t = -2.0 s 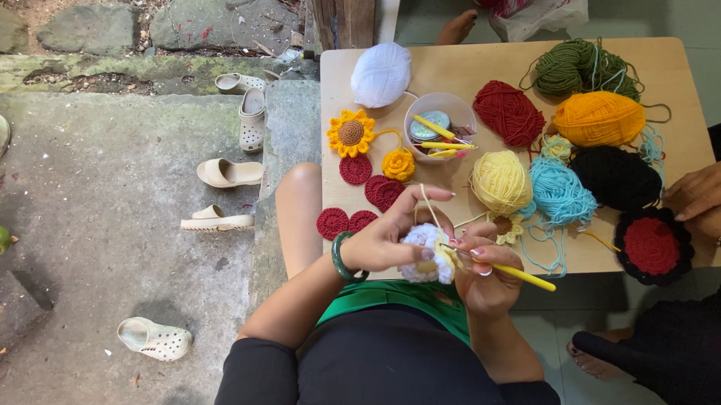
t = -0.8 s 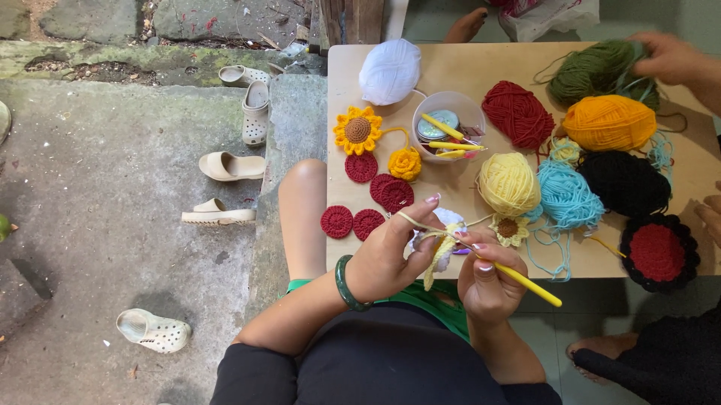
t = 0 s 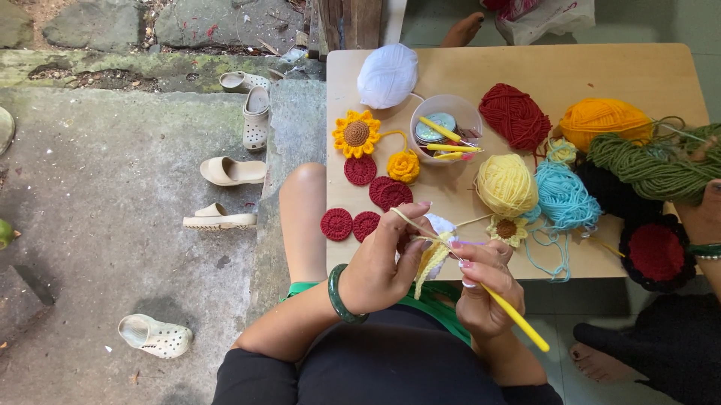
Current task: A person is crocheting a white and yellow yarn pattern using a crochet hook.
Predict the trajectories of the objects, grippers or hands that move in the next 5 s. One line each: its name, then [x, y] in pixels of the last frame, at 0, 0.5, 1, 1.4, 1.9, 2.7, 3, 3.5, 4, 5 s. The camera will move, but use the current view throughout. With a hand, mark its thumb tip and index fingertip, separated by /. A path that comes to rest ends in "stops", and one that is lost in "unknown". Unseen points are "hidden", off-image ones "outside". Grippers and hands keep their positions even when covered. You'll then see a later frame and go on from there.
yellow-handled crochet hook: [504, 304] [475, 338] [475, 345] [489, 344] [506, 296] [497, 307] [497, 308] [490, 318] [477, 321] [498, 311]
white and yellow crochet piece: [435, 246] [454, 246] [455, 258] [452, 256] [439, 258] [441, 258] [442, 258] [443, 256] [446, 257] [458, 248]
left hand: [422, 243]/[426, 209] [427, 277]/[434, 261] [433, 289]/[439, 285] [424, 278]/[433, 277] [429, 255]/[416, 207] [430, 249]/[420, 203] [433, 253]/[422, 207] [434, 253]/[424, 213] [435, 256]/[427, 218] [442, 265]/[401, 184]
right hand: [472, 274]/[466, 272] [453, 302]/[454, 308] [458, 292]/[454, 319] [455, 300]/[465, 321] [480, 284]/[479, 281] [473, 283]/[470, 283] [478, 283]/[470, 281] [467, 286]/[467, 282] [455, 281]/[458, 283] [451, 288]/[467, 290]

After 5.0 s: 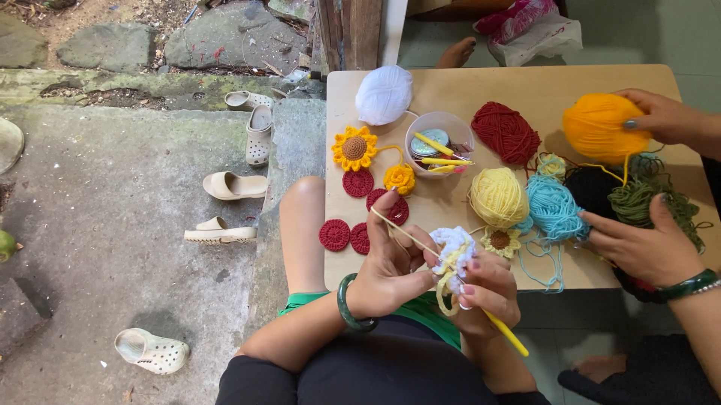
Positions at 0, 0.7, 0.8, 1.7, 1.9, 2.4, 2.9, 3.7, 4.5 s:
yellow-handled crochet hook: [492, 318] [471, 332] [468, 335] [483, 323] [482, 326] [487, 331] [494, 329] [492, 320] [505, 267]
white and yellow crochet piece: [453, 256] [444, 261] [448, 261] [440, 257] [433, 255] [438, 260] [442, 260] [420, 287] [433, 286]
left hand: [438, 273]/[398, 196] [426, 267]/[393, 254] [430, 274]/[398, 269] [444, 286]/[385, 217] [433, 280]/[390, 217] [423, 267]/[425, 232] [422, 263]/[426, 243] [432, 282]/[434, 225] [405, 250]/[409, 231]
right hand: [447, 296]/[462, 298] [444, 315]/[450, 303] [444, 310]/[450, 306] [452, 300]/[459, 300] [450, 300]/[457, 300] [456, 302]/[462, 303] [465, 308]/[470, 305] [464, 306]/[461, 308] [482, 269]/[482, 272]

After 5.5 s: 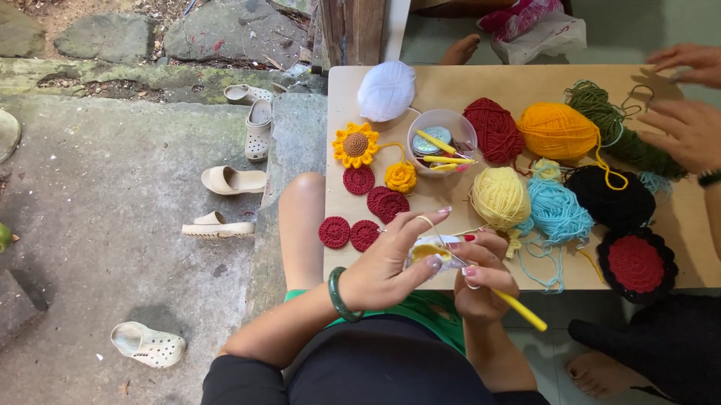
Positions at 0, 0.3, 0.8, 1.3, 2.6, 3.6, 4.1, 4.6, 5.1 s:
yellow-handled crochet hook: [501, 295] [488, 303] [513, 261] [508, 267] [482, 303] [490, 290] [494, 298] [495, 279] [484, 266]
white and yellow crochet piece: [431, 254] [442, 254] [446, 274] [441, 287] [424, 272] [413, 273] [401, 279] [400, 279] [409, 266]
left hand: [438, 264]/[447, 211] [440, 257]/[446, 198] [409, 261]/[397, 242] [416, 269]/[414, 252] [440, 277]/[431, 191] [427, 284]/[426, 184] [410, 283]/[444, 203] [407, 285]/[449, 212] [417, 275]/[445, 197]
right hand: [474, 290]/[465, 279] [453, 287]/[455, 284] [492, 260]/[491, 260] [489, 274]/[481, 272] [447, 292]/[452, 286] [469, 291]/[465, 284] [464, 296]/[457, 295] [469, 278]/[454, 275] [469, 265]/[457, 262]

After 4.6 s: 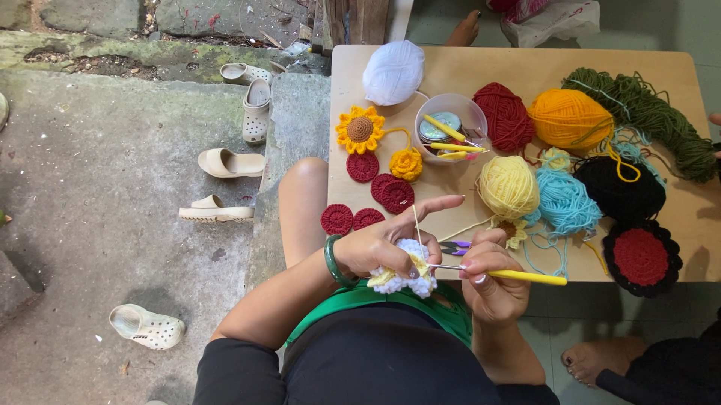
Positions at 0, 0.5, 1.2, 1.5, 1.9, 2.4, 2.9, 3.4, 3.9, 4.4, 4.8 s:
yellow-handled crochet hook: [502, 273] [491, 259] [511, 271] [507, 268] [510, 262] [489, 228] [499, 222] [510, 224] [498, 226] [512, 232] [514, 237]
white and yellow crochet piece: [404, 271] [413, 257] [442, 236] [439, 252] [437, 263] [420, 249] [432, 218] [447, 226] [440, 222] [439, 241] [439, 249]
left hand: [412, 278]/[456, 203] [422, 268]/[453, 188] [439, 249]/[444, 202] [443, 247]/[451, 202] [421, 238]/[433, 201] [405, 221]/[436, 197] [418, 215]/[411, 211] [433, 220]/[442, 196] [452, 262]/[459, 191] [425, 228]/[432, 179] [398, 231]/[422, 192]
right hand: [476, 272]/[461, 268] [475, 258]/[463, 255] [487, 260]/[479, 260] [484, 262]/[477, 262] [477, 260]/[481, 257] [466, 233]/[454, 231] [475, 214]/[467, 206] [489, 215]/[479, 206] [472, 211]/[467, 205] [489, 223]/[480, 214] [485, 234]/[472, 227]

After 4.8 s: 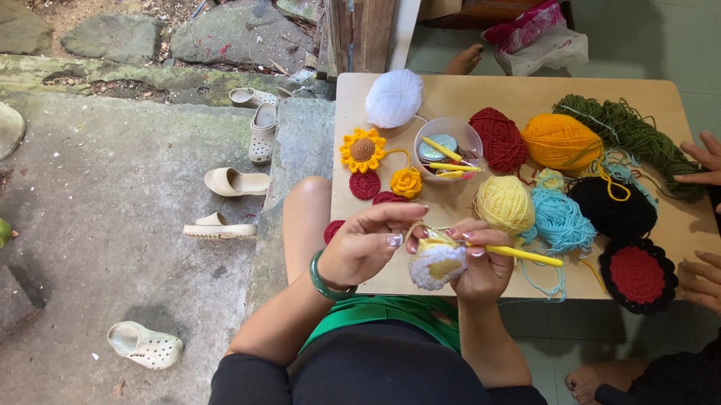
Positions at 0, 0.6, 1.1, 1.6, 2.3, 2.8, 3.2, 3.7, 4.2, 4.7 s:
yellow-handled crochet hook: [508, 251] [509, 265] [516, 276] [508, 311] [469, 310] [499, 306] [511, 291] [498, 280] [473, 306] [498, 295]
white and yellow crochet piece: [437, 262] [438, 283] [438, 287] [427, 279] [450, 276] [434, 281] [429, 277] [412, 277] [427, 281] [405, 279]
left hand: [398, 244]/[420, 207] [407, 273]/[421, 266] [417, 263]/[426, 245] [403, 258]/[420, 255] [451, 277]/[465, 248] [449, 273]/[458, 226] [444, 273]/[456, 225] [429, 266]/[446, 231] [445, 274]/[455, 225] [423, 263]/[444, 227]
right hand: [481, 248]/[468, 242] [483, 275]/[471, 264] [480, 287]/[469, 275] [459, 303]/[454, 297] [460, 250]/[458, 281] [467, 305]/[474, 287] [496, 291]/[490, 282] [495, 281]/[479, 274] [462, 295]/[462, 290] [486, 297]/[479, 285]

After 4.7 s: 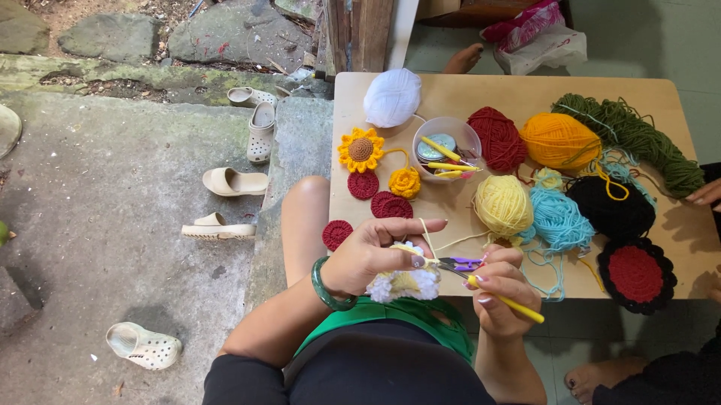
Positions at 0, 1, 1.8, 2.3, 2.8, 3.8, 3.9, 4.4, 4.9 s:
yellow-handled crochet hook: [496, 294] [498, 284] [486, 290] [487, 273] [468, 297] [457, 292] [478, 288] [495, 273] [459, 296]
white and yellow crochet piece: [403, 278] [398, 288] [408, 289] [395, 289] [419, 285] [424, 275] [419, 289] [399, 293] [424, 278]
left hand: [421, 262]/[442, 226] [415, 273]/[446, 244] [428, 280]/[435, 272] [413, 278]/[446, 243] [433, 275]/[446, 260] [436, 277]/[437, 271] [428, 283]/[449, 227] [416, 281]/[451, 238] [424, 283]/[446, 209]
right hand: [484, 296]/[477, 284] [493, 287]/[482, 281] [477, 288]/[476, 285] [491, 273]/[481, 270] [453, 296]/[455, 292] [449, 284]/[446, 287] [481, 290]/[472, 287] [499, 275]/[492, 272] [451, 291]/[448, 287]

